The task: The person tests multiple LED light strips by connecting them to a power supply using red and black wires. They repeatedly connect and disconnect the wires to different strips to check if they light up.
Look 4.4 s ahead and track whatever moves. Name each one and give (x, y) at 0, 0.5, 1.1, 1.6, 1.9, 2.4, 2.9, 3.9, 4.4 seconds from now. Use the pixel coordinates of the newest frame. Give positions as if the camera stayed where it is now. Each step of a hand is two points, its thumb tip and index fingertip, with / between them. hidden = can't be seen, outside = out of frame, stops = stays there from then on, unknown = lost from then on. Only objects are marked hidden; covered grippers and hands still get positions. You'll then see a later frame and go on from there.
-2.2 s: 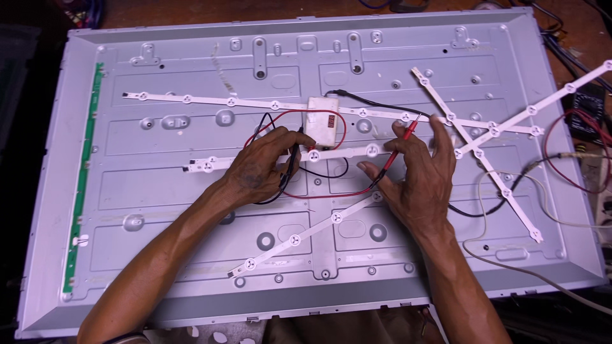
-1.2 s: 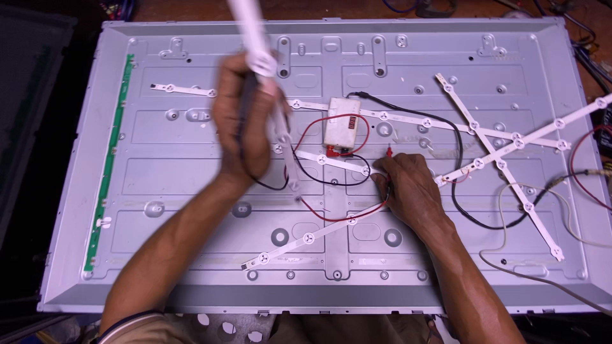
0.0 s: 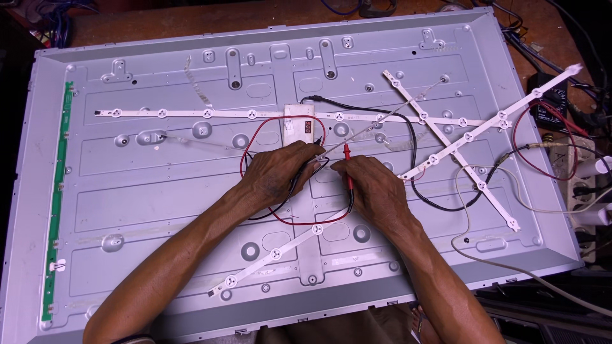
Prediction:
red test probe with lead: (349, 172) (408, 177) (412, 169) (415, 153) (429, 149) (396, 157) (363, 144) (335, 125) (332, 116)
black test probe with lead: (304, 164) (282, 147) (281, 142) (283, 152) (290, 157) (288, 182) (278, 180) (268, 125) (264, 120)
white LED tester box: (298, 124) (298, 124) (298, 124) (298, 124) (298, 124) (298, 124) (298, 124) (281, 127) (281, 119)
white LED strip with copper back: (318, 158) (317, 128) (317, 128) (327, 137) (318, 151) (308, 181) (285, 199) stops
short white LED strip: (258, 155) (293, 151) (293, 151) (312, 157) (324, 186) (313, 209) (299, 218) (294, 218) (294, 218)
left hand: (314, 162)/(323, 155) (311, 140)/(317, 130) (313, 139)/(318, 128) (326, 147)/(332, 130) (313, 160)/(320, 147) (307, 180)/(310, 180) (294, 183)/(298, 175) (274, 150)/(282, 114) (272, 141)/(279, 106)
right hand: (343, 179)/(336, 171) (382, 173)/(389, 185) (377, 168)/(391, 177) (409, 136)/(400, 139) (418, 132)/(415, 131) (370, 159)/(392, 144) (362, 163)/(355, 134) (332, 131)/(325, 113) (318, 121)/(322, 109)

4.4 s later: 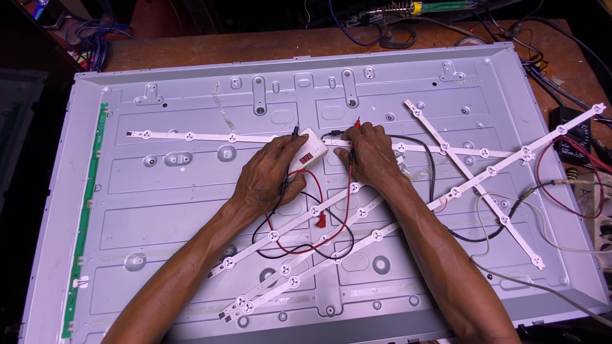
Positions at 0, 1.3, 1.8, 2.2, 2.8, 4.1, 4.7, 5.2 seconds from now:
red test probe with lead: (354, 145) (356, 185) (362, 182) (370, 177) (436, 168) (444, 175) (443, 172) (448, 159)
black test probe with lead: (291, 151) (303, 164) (307, 181) (294, 189) (296, 199) (302, 184) (304, 176) (304, 178)
long white LED strip: (331, 142) (333, 187) (339, 185) (334, 188) (335, 195) (334, 185) (325, 177) (321, 178)
white LED strip with copper back: (296, 223) (296, 223) (296, 223) (296, 223) (332, 219) (372, 224) stops
white LED strip with copper back: (474, 183) (474, 183) (474, 183) (474, 183) (474, 183) (501, 207) (496, 199) (489, 191)
left hand: (297, 171)/(306, 138) (310, 177)/(321, 153) (316, 192)/(319, 181) (297, 193)/(311, 184) (311, 205)/(320, 190) (312, 191)/(317, 183) (312, 185)/(316, 175) (311, 186)/(316, 174)
right hand: (340, 150)/(344, 138) (340, 190)/(334, 182) (347, 187)/(342, 179) (349, 187)/(348, 167) (430, 175)/(434, 160) (428, 167)/(446, 171) (419, 163)/(444, 165) (416, 157)/(450, 153)

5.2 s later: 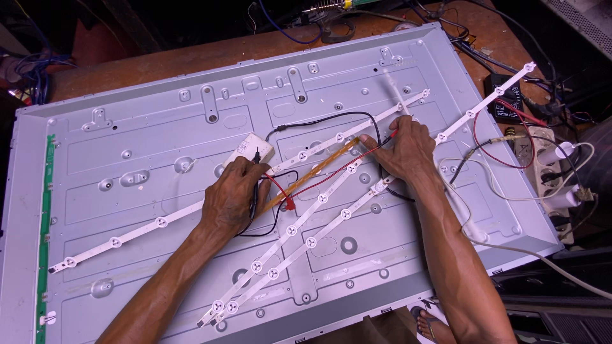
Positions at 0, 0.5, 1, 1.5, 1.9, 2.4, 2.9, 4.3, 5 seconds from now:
red test probe with lead: (390, 136) (382, 155) (353, 148) (374, 139) (375, 136) (346, 158) (363, 160) (290, 196) (268, 213)
black test probe with lead: (256, 174) (272, 164) (306, 156) (320, 153) (280, 171) (252, 219) (242, 228) (187, 233) (211, 225)
white LED tester box: (251, 154) (257, 149) (275, 144) (291, 128) stops
long white LED strip: (271, 171) (289, 159) (318, 150) (337, 143) (348, 138) (349, 141) (373, 149) (363, 154) (394, 136)
white LED strip with copper back: (428, 158) (391, 183) (395, 172) stops
left hand: (264, 180)/(268, 169) (280, 170)/(283, 160) (313, 157)/(315, 152) (329, 158)/(332, 140) (290, 176)/(297, 158) (260, 229)/(262, 211) (255, 234)/(250, 215) (186, 237)/(194, 222) (212, 230)/(217, 218)
right hand: (361, 138)/(392, 130) (344, 165)/(376, 150) (324, 157)/(334, 139) (353, 124)/(364, 119) (356, 129)/(372, 119) (328, 153)/(335, 143) (360, 159)/(356, 150) (289, 194)/(283, 186) (265, 219)/(258, 203)

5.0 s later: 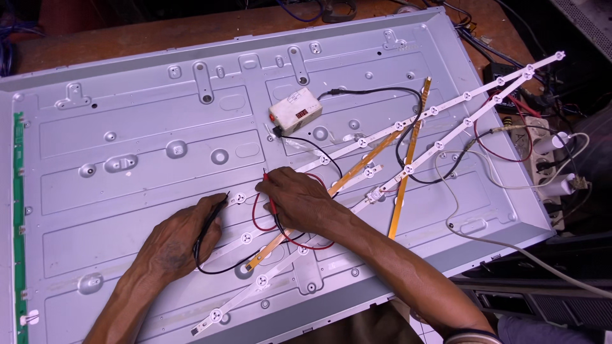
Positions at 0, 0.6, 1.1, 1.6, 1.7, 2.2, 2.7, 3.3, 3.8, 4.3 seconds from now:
red test probe with lead: (272, 201) (295, 197) (278, 205) (274, 207) stops
black test probe with lead: (213, 214) (231, 208) (224, 209) (218, 208) stops
long white LED strip: (406, 122) (405, 121) (394, 124) stops
left hand: (215, 220)/(218, 207) (234, 214)/(234, 201) (231, 210)/(231, 203) (222, 212)/(231, 192) (223, 208)/(235, 195) (224, 211)/(233, 201) stops
right hand: (269, 207)/(261, 190) (276, 191)/(265, 178) (263, 207)/(259, 199) (262, 208)/(256, 203) (262, 209)/(255, 203) (257, 209)/(251, 202) stops

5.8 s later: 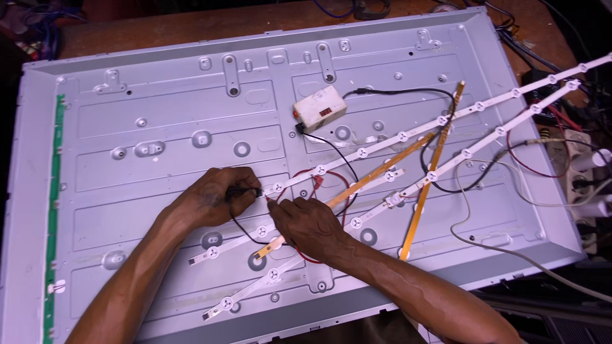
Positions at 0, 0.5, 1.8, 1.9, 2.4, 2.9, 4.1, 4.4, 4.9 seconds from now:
red test probe with lead: (285, 218) (397, 145) (455, 130) (428, 135) (292, 211) (287, 211) (291, 212) (321, 204) (331, 195)
black test probe with lead: (244, 191) (246, 197) (262, 188) (258, 190) (233, 198) stops
long white LED strip: (442, 120) (452, 120) (453, 120) (451, 121) (421, 130) stops
left hand: (253, 197)/(255, 195) (255, 201)/(259, 194) (279, 190)/(284, 178) (271, 187)/(282, 177) (245, 193)/(255, 180) (246, 191)/(255, 186) stops
right hand: (277, 218)/(271, 207) (385, 134)/(381, 122) (438, 118)/(463, 113) (418, 121)/(431, 107) (278, 208)/(270, 198) (276, 210)/(266, 200) (281, 211)/(272, 200) (309, 202)/(300, 190) (318, 189)/(309, 179)

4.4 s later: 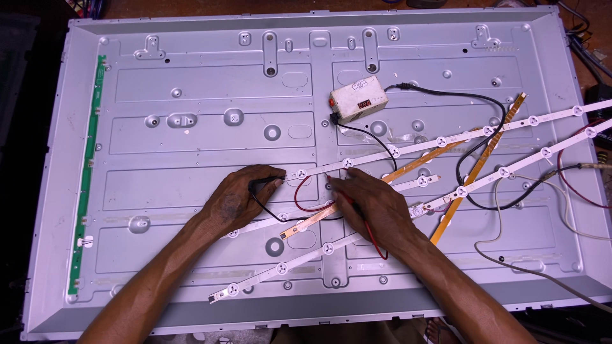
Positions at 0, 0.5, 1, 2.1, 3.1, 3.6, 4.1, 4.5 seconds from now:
red test probe with lead: (350, 201) (362, 192) (362, 192) (309, 214) (279, 198) (268, 192) stops
black test probe with lead: (267, 180) (264, 179) (263, 177) (281, 205) (339, 191) (335, 194) stops
left hand: (277, 178)/(286, 175) (276, 177)/(286, 173) (275, 176)/(285, 172) (300, 197)/(310, 186) (282, 194)/(292, 178) (278, 187)/(288, 173) (271, 192)/(276, 186) (268, 193)/(274, 187)
right hand: (338, 197)/(330, 183) (349, 185)/(341, 172) (348, 185)/(341, 175) (298, 208)/(296, 185) (342, 204)/(331, 196) (324, 189)/(317, 178) stops

